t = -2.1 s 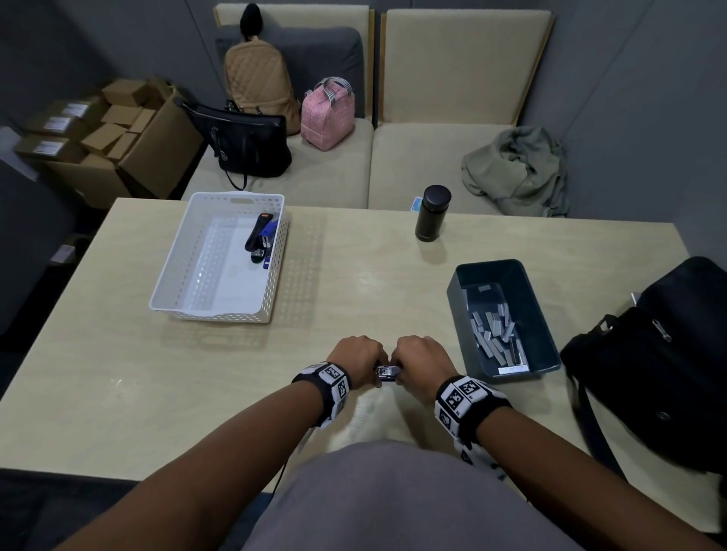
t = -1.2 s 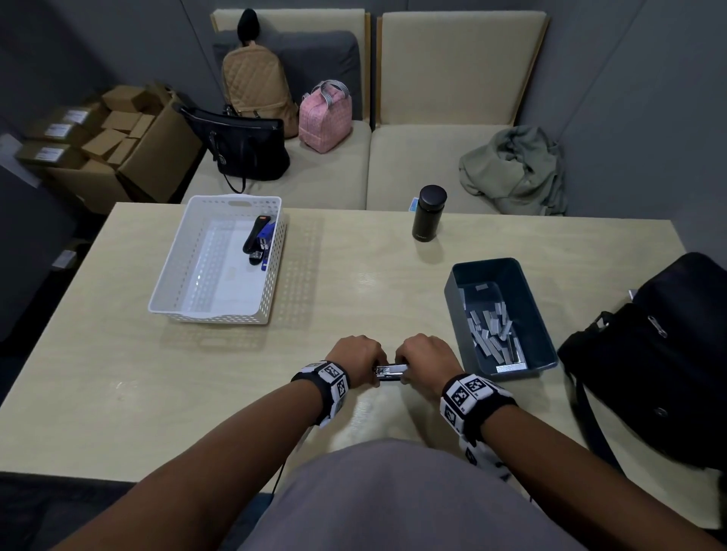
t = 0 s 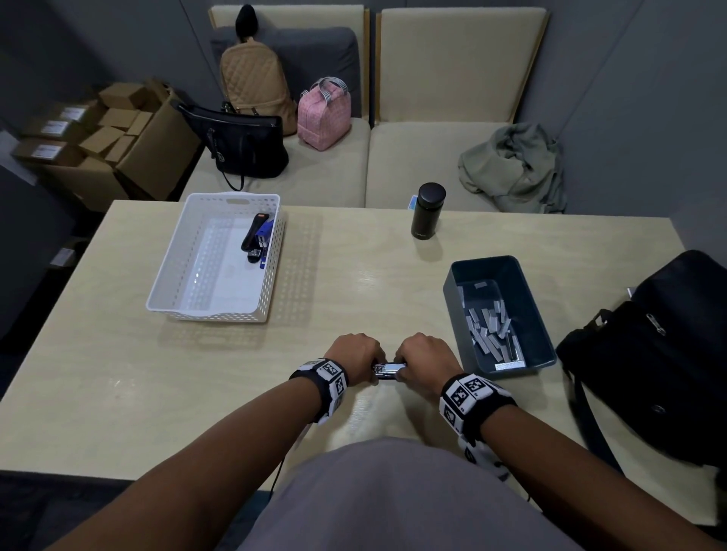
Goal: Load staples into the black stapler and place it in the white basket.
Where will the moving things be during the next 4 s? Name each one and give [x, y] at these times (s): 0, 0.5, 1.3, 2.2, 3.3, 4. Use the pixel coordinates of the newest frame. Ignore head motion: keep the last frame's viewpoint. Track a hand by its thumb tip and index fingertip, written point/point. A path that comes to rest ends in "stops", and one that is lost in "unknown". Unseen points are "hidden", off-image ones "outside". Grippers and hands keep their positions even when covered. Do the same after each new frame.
strip of silver staples: hidden hidden [398, 344] [396, 363] hidden hidden
right hand: [401, 371]/[398, 363] [402, 370]/[404, 364] [403, 348]/[402, 346] [400, 366]/[398, 359] [403, 370]/[396, 370] [400, 365]/[392, 364]

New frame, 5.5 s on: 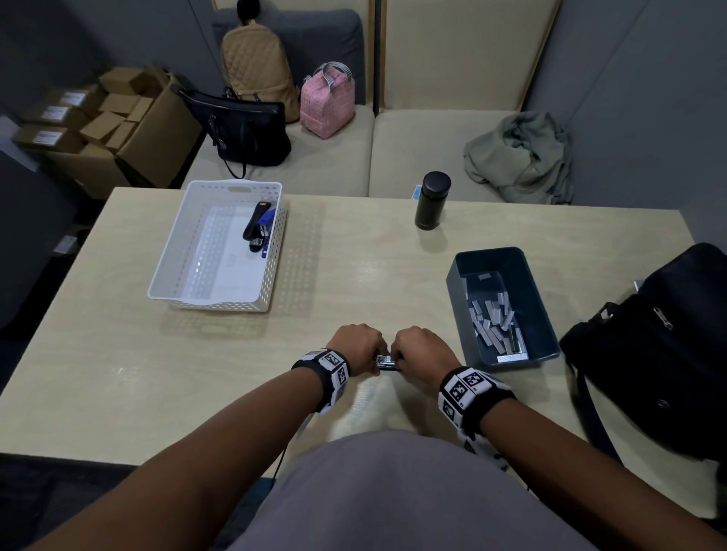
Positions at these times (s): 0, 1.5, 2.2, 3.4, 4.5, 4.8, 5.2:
left hand: [375, 368]/[384, 355] [376, 370]/[385, 355] [376, 370]/[385, 355] [376, 370]/[384, 356] [374, 370]/[384, 355] [335, 366]/[332, 347] [382, 360]/[378, 339]
right hand: [403, 357]/[394, 361] [410, 331]/[403, 327] [405, 342]/[400, 333] [406, 366]/[406, 366] [417, 365]/[406, 344] [423, 363]/[411, 346] [406, 361]/[395, 338]

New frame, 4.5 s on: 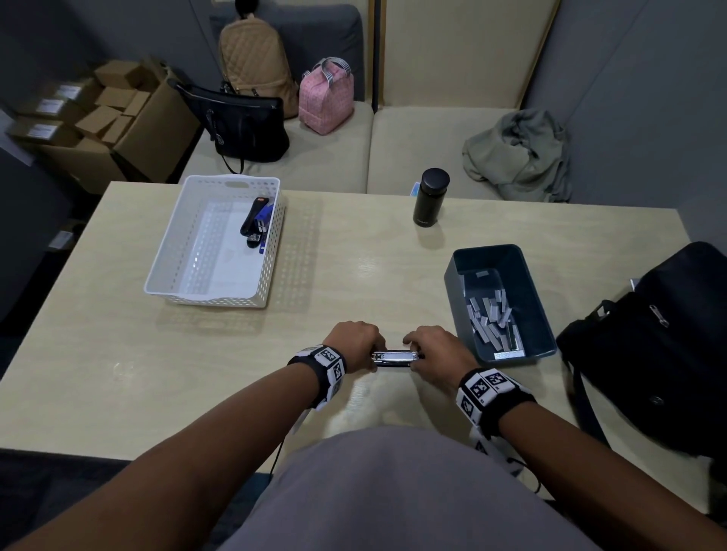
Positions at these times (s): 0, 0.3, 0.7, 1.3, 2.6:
black stapler: [386, 358] [371, 356] [385, 347] [364, 307] [242, 215]
left hand: [372, 366]/[382, 351] [333, 362]/[329, 343] [379, 356]/[376, 336] [353, 310]/[359, 282] [238, 197]/[229, 198]
right hand: [414, 362]/[404, 341] [421, 360]/[409, 343] [403, 357]/[392, 334] [351, 312]/[359, 318] [328, 276]/[324, 263]

